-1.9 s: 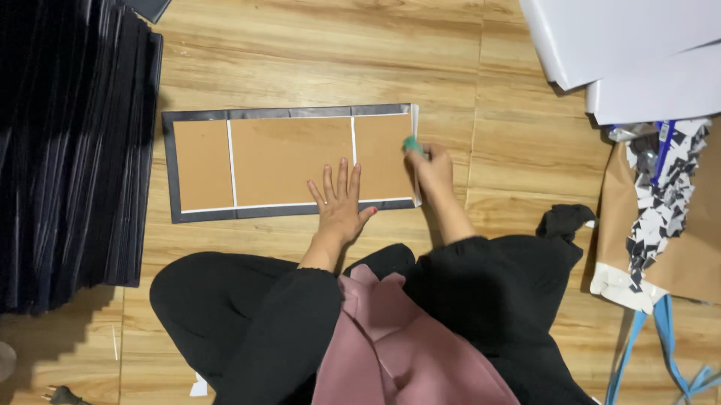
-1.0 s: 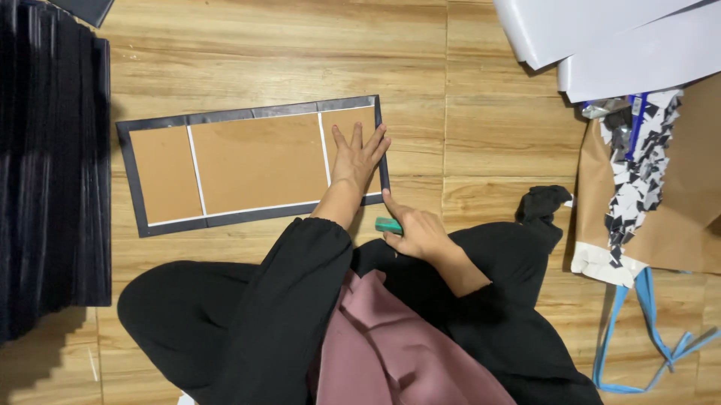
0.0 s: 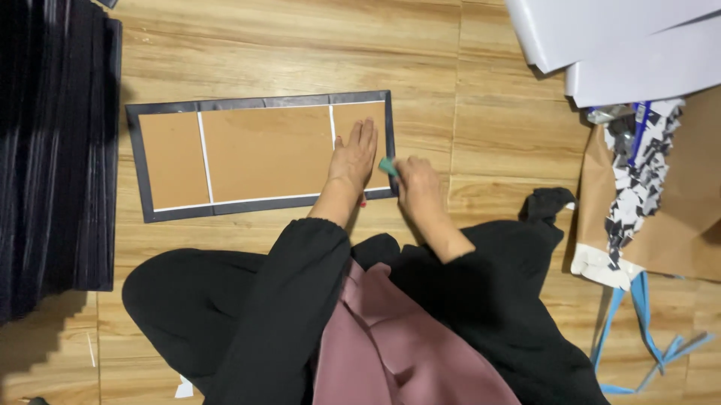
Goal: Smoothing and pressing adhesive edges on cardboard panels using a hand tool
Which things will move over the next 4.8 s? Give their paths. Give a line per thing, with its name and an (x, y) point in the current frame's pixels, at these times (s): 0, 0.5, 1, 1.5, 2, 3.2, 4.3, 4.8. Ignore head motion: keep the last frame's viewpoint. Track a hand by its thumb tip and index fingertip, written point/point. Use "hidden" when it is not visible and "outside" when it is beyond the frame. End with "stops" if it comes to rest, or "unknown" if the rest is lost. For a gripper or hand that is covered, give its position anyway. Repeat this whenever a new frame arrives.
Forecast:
green hand tool: (390, 169) (400, 176) (384, 131) (384, 213) (411, 105) (396, 195) (385, 199) (384, 198)
left hand: (364, 150)/(375, 128) (357, 155)/(372, 129) (353, 155)/(371, 130) (352, 152)/(369, 128) (353, 151)/(369, 125) (369, 175)/(390, 161) (354, 244)/(363, 226) (344, 244)/(354, 222)
right hand: (397, 177)/(396, 169) (399, 186)/(404, 174) (389, 141)/(390, 132) (391, 221)/(392, 212) (405, 118)/(417, 96) (393, 210)/(402, 193) (395, 206)/(390, 193) (394, 209)/(390, 192)

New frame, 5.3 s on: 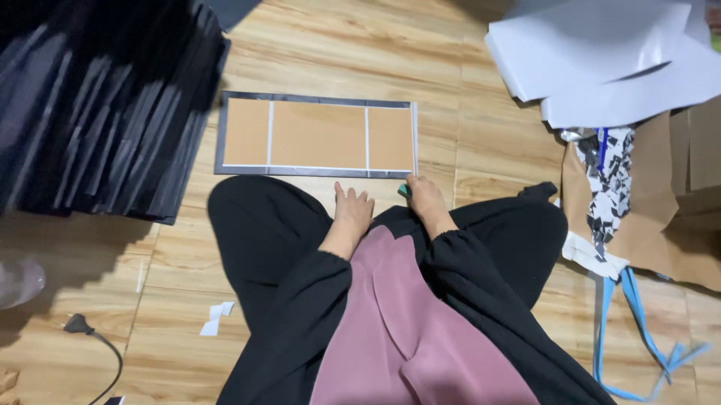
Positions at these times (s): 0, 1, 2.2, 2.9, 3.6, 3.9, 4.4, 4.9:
green hand tool: (403, 191) (409, 251) (431, 116) (415, 153) (431, 137) (441, 134) (468, 112) (467, 127)
black-edged cardboard panel with white flap: (318, 135) (318, 135) (318, 135) (318, 135) (316, 128) (315, 131) (355, 125) (345, 145)
left hand: (370, 216)/(373, 201) (133, 197)/(106, 178) (399, 145)/(406, 130) (409, 131)/(421, 115) (419, 135)/(405, 123) (420, 134)/(411, 140) (439, 123)/(434, 137) (392, 181)/(396, 187)
right hand: (413, 199)/(408, 182) (428, 244)/(426, 235) (431, 117)/(436, 114) (415, 155)/(422, 150) (429, 136)/(436, 135) (440, 136)/(448, 134) (459, 108)/(454, 119) (432, 137)/(446, 130)

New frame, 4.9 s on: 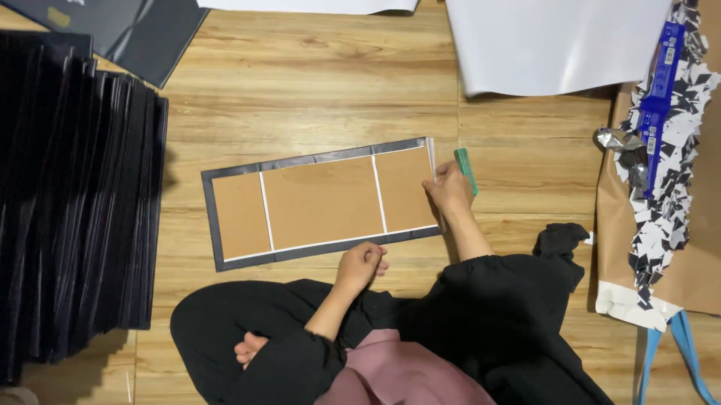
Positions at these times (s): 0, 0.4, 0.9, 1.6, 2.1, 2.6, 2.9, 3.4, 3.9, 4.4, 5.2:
green hand tool: (465, 171) (465, 171) (463, 169) (461, 165) (302, 144) (316, 152) (315, 150) (287, 143) (264, 140) (257, 140) (241, 141)
black-edged cardboard panel with white flap: (323, 204) (322, 206) (348, 178) (309, 193) (303, 189) stops
left hand: (380, 252)/(386, 255) (377, 242)/(397, 249) (277, 223)/(270, 227) (310, 193)/(289, 173) (318, 199)/(295, 170) (310, 196)/(289, 168) (312, 198)/(288, 168) (314, 198)/(290, 168) (314, 197)/(290, 168) (314, 198)/(290, 170) (316, 199)/(295, 175)
right hand: (424, 183)/(441, 172) (411, 181)/(427, 161) (464, 194)/(477, 176) (460, 184)/(472, 168) (329, 159)/(313, 144) (345, 166)/(322, 147) (343, 162)/(320, 148) (312, 155)/(291, 140) (291, 153)/(272, 138) (284, 154)/(265, 137) (267, 148)/(252, 137)

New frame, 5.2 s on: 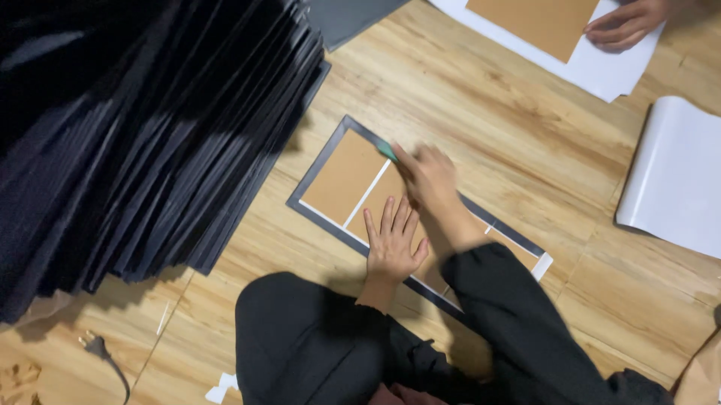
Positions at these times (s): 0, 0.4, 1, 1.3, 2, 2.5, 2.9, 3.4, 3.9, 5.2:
green hand tool: (388, 152) (415, 167) (457, 196) (353, 126) (369, 142) (536, 251) (543, 253) (540, 258) (492, 281) (608, 294)
black-edged cardboard panel with white flap: (415, 225) (415, 225) (415, 225) (415, 225) (415, 225) (415, 225) (415, 225) (415, 225) (415, 225) (524, 200)
left hand: (425, 241)/(418, 208) (424, 241)/(418, 207) (425, 240)/(421, 203) (415, 237)/(415, 213) (420, 240)/(416, 213) (426, 241)/(421, 204) (427, 241)/(421, 205) (425, 242)/(421, 206) (423, 246)/(419, 209) (582, 164)/(551, 98)
right hand: (402, 167)/(395, 149) (425, 190)/(422, 168) (458, 212)/(461, 194) (367, 151)/(363, 125) (382, 164)/(376, 141) (526, 266)/(543, 250) (527, 266)/(549, 256) (527, 270)/(547, 261) (486, 295)/(511, 280) (597, 303)/(615, 294)

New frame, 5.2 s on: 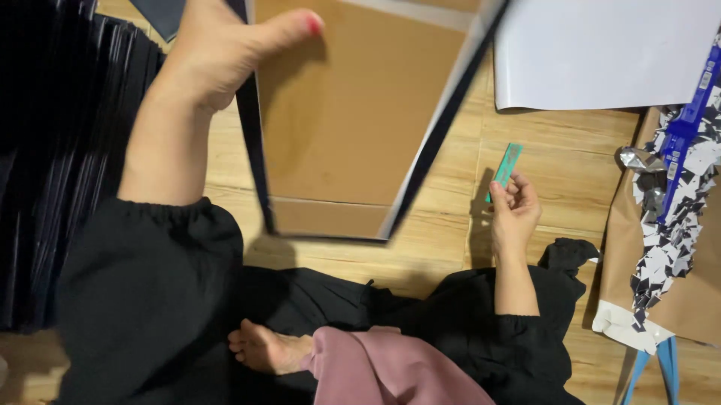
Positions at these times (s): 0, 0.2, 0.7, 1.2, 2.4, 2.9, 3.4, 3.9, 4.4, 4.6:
green hand tool: (504, 172) (495, 174) (390, 178) (333, 43) (341, 73) (405, 251) (409, 218) (445, 195) (504, 196) outside
black-edged cardboard panel with white flap: (351, 101) (327, 145) (326, 152) (326, 152) (326, 152) (326, 152) (332, 157) (354, 113) (400, 95) (637, 88)
left hand: (321, 30)/outside (277, 90)/(207, 59) (358, 197)/(352, 159) (357, 196)/(348, 154) (356, 193)/(345, 153) (336, 191)/(301, 158) (310, 186)/(292, 182) (326, 146)/(317, 127) (404, 157)/(377, 131) (586, 174)/(564, 134)
right hand: (496, 184)/(510, 170) (487, 187)/(499, 175) (395, 193)/(397, 171) (342, 65)/(336, 39) (354, 92)/(347, 73) (427, 252)/(413, 242) (409, 236)/(415, 217) (438, 206)/(438, 190) (473, 207)/(492, 196) (701, 205)/outside

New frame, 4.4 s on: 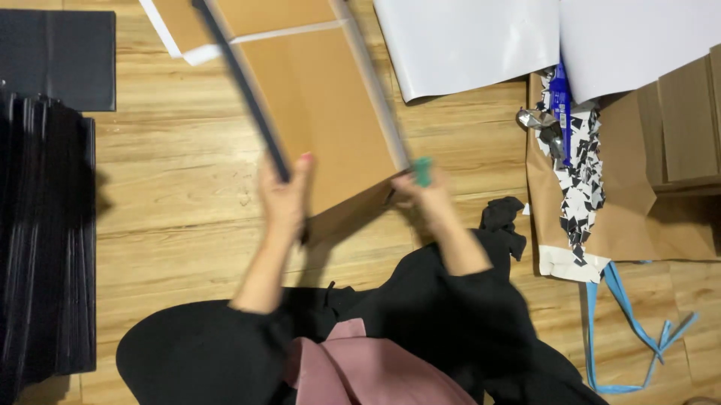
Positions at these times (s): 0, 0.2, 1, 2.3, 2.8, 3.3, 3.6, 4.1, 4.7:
green hand tool: (422, 172) (613, 132) (396, 152) (334, 195) (331, 194) (393, 133) (476, 135) (398, 137) (198, 121)
black-edged cardboard panel with white flap: (310, 107) (494, 58) (552, 185) stops
black-edged cardboard panel: hidden hidden hidden hidden hidden (117, 30) (276, 186) stops
left hand: (315, 154)/(288, 138) (450, 128)/(432, 102) (280, 215)/(251, 187) outside unknown
right hand: (399, 188)/(414, 175) (565, 137)/(586, 119) (393, 166)/(403, 148) (338, 205)/(338, 192) (333, 205)/(334, 190) (387, 148)/(399, 139) (474, 131)/(487, 130) (393, 146)/(404, 136) (206, 129)/(196, 113)

